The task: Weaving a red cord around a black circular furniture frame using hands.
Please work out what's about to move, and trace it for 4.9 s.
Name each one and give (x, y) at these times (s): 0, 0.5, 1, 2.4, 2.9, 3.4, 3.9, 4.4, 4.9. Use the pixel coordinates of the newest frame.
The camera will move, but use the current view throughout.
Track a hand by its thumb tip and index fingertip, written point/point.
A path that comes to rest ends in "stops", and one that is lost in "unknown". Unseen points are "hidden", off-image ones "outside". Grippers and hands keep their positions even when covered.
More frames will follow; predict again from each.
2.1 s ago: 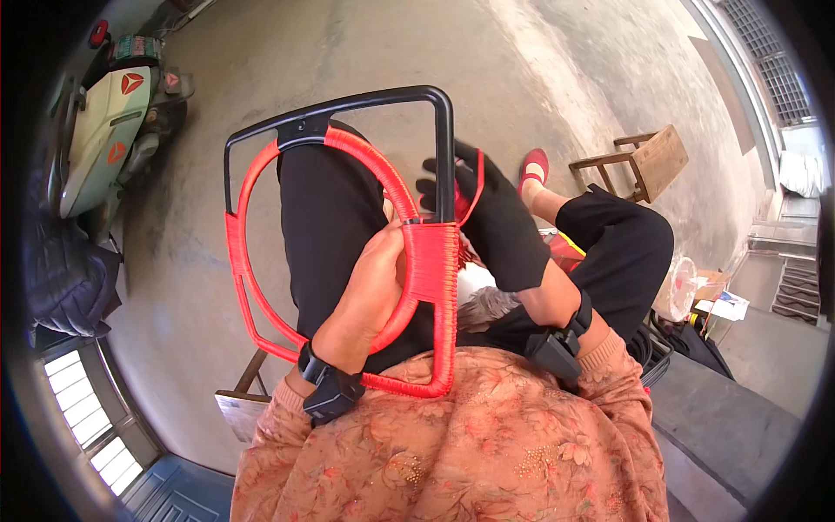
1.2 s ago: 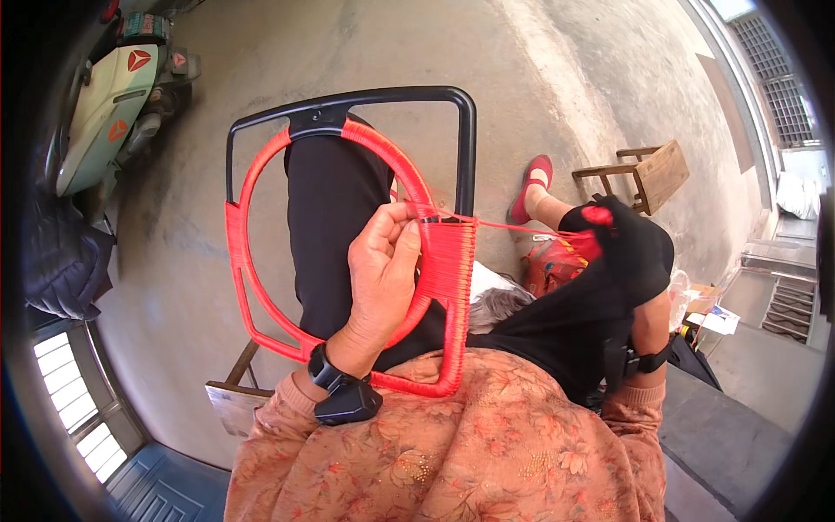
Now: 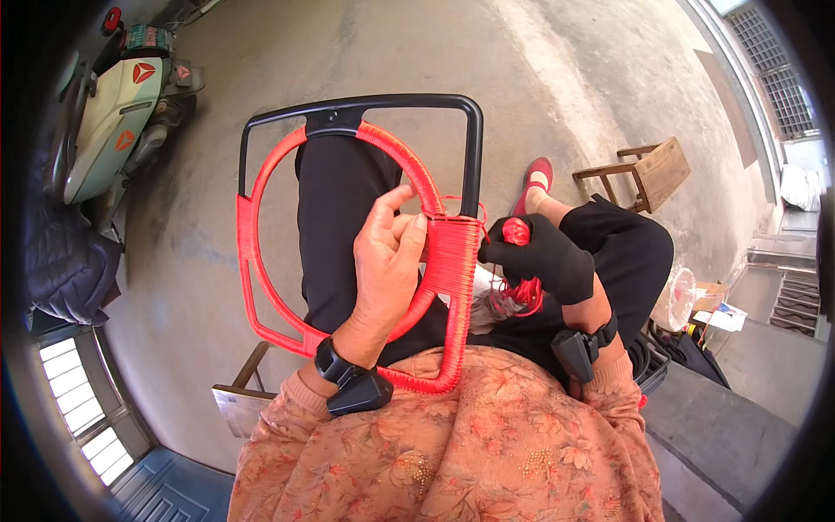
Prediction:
bundle of red cord: (517, 268) (518, 246) (518, 240) (398, 188) (406, 199) (399, 197) (423, 201) (644, 237) (523, 234)
left hand: (420, 217)/(415, 192) (419, 218)/(425, 216) (424, 221)/(435, 223) (430, 224)/(439, 212) (407, 219)/(420, 195) (403, 207)/(411, 194) (402, 207)/(421, 195) (418, 220)/(425, 197) (423, 221)/(420, 217)
right hand: (490, 249)/(483, 242) (552, 194)/(532, 194) (539, 181)/(533, 198) (472, 224)/(458, 212) (474, 212)/(461, 213) (462, 208)/(471, 168) (485, 221)/(474, 194) (633, 209)/(622, 181) (500, 218)/(493, 228)

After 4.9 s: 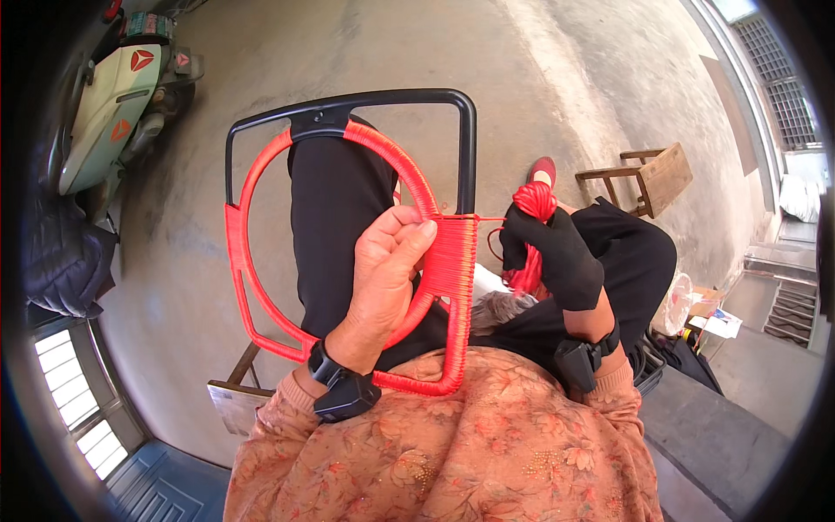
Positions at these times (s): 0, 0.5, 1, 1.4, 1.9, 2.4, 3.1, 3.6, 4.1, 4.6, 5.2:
black metal frame with red-wrapped ring: (352, 240) (354, 240) (367, 238) (309, 242) (301, 260) (359, 229) (356, 222) (350, 225) (351, 222) (349, 228) (347, 229)
bundle of red cord: (531, 239) (518, 245) (660, 245) (524, 309) (553, 323) (583, 253) (512, 169) (500, 170) (498, 172) (498, 176) (494, 180)
left hand: (429, 222)/(426, 218) (439, 224)/(443, 224) (441, 221)/(457, 226) (289, 220)/(340, 200) (263, 269)/(322, 251) (449, 226)/(451, 214) (431, 206)/(450, 212) (445, 229)/(459, 235) (454, 238)/(458, 226) (435, 241)/(421, 228) (438, 241)/(424, 229)
right hand: (509, 222)/(500, 231) (492, 236)/(487, 226) (683, 230)/(671, 210) (528, 344)/(499, 304) (558, 357)/(516, 325) (583, 225)/(558, 219) (490, 138)/(488, 139) (477, 140)/(476, 143) (477, 140)/(477, 147) (477, 145)/(479, 157) (473, 148)/(472, 160)

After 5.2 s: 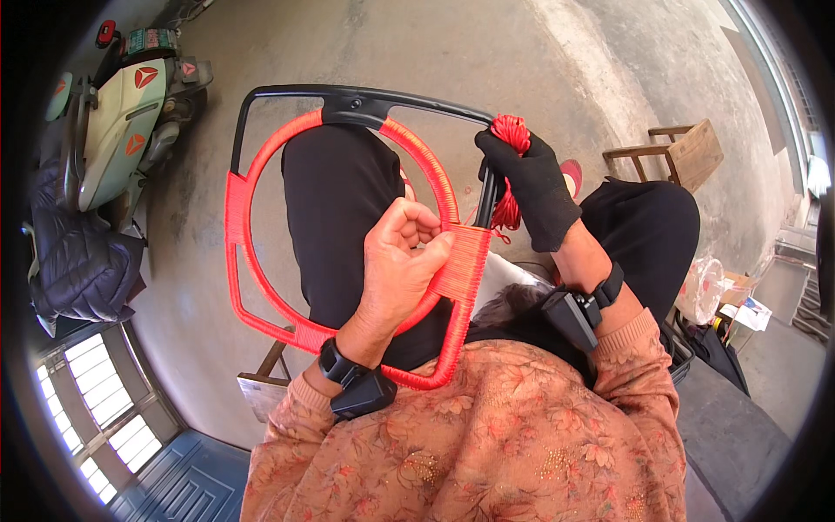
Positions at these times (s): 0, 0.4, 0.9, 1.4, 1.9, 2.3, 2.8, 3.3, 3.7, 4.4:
bundle of red cord: (509, 170) (512, 172) (515, 169) (516, 172) (517, 177) (516, 178) (673, 253) (691, 245) (478, 263) (549, 221)
left hand: (451, 237)/(436, 226) (436, 226)/(438, 217) (433, 222)/(438, 209) (437, 220)/(442, 211) (439, 233)/(439, 226) (442, 233)/(439, 228) (455, 242)/(466, 230) (432, 216)/(453, 209) (435, 230)/(443, 210) (423, 220)/(420, 197)
right hand: (484, 136)/(485, 149) (488, 137)/(488, 149) (491, 136)/(491, 147) (492, 138)/(492, 147) (495, 142)/(495, 154) (492, 143)/(491, 152) (715, 235)/(705, 231) (712, 237)/(706, 217) (451, 240)/(449, 194) (576, 225)/(578, 209)

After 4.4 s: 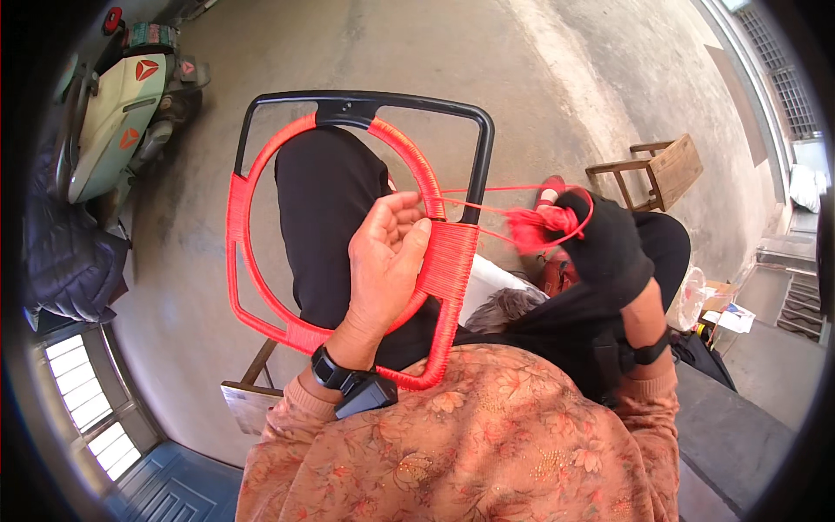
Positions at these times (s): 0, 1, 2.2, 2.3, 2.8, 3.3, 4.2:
black metal frame with red-wrapped ring: (355, 234) (351, 234) (370, 230) (372, 229) (368, 228) (279, 265) (349, 227)
bundle of red cord: (540, 226) (529, 256) (518, 181) (522, 175) (530, 193) (493, 267) (548, 154)
left hand: (424, 221)/(421, 199) (420, 219)/(424, 220) (454, 230)/(462, 240) (455, 227)/(464, 237) (398, 198)/(421, 193) (248, 275)/(300, 227) (432, 192)/(439, 187)
right hand: (566, 229)/(567, 213) (536, 212)/(513, 222) (502, 138)/(497, 147) (501, 135)/(500, 147) (520, 145)/(509, 137) (467, 258)/(459, 240) (553, 164)/(557, 141)

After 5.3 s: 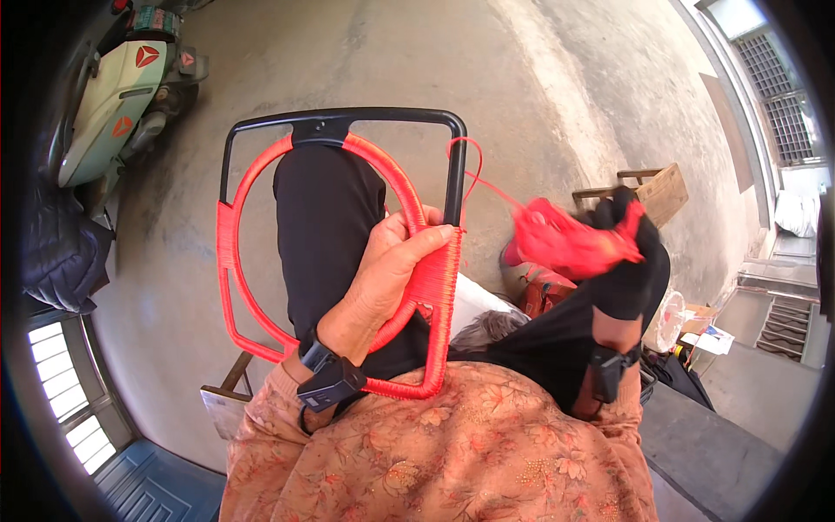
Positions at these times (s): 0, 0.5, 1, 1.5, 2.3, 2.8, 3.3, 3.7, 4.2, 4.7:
bundle of red cord: (578, 239) (528, 272) (504, 259) (574, 237) (435, 195) (421, 204) (548, 237) (479, 254) (511, 262) (534, 251)
left hand: (448, 226)/(447, 221) (444, 224)/(442, 210) (442, 228)/(443, 221) (434, 217)/(432, 224) (436, 218)/(436, 212) (429, 215)/(436, 200) (439, 246)/(432, 223) (438, 242)/(429, 221) (439, 233)/(436, 222) (434, 222)/(434, 222)
right hand: (609, 225)/(593, 205) (515, 236)/(504, 223) (484, 216)/(476, 222) (585, 192)/(572, 184) (446, 204)/(444, 176) (421, 213)/(436, 165) (544, 225)/(544, 217) (452, 237)/(455, 228) (514, 220)/(500, 226) (530, 196)/(517, 202)

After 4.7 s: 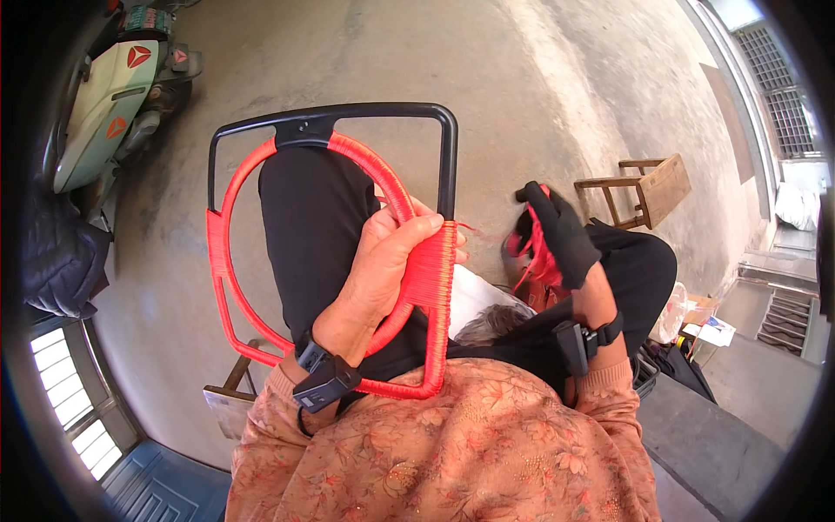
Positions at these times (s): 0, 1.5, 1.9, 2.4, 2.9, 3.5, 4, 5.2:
bundle of red cord: (538, 244) (426, 169) (620, 300) (509, 250) (514, 252) (603, 230) (550, 254) (617, 236)
left hand: (436, 216)/(435, 216) (443, 215)/(456, 209) (437, 212)/(440, 206) (442, 216)/(442, 216) (441, 214)/(441, 215) (430, 208)/(434, 216) (440, 213)/(435, 205) (437, 210)/(441, 214)
right hand: (533, 187)/(520, 193) (466, 206)/(454, 195) (583, 269)/(561, 241) (489, 225)/(477, 230) (476, 220)/(469, 221) (627, 183)/(608, 180) (560, 215)/(550, 205) (594, 207)/(594, 196)

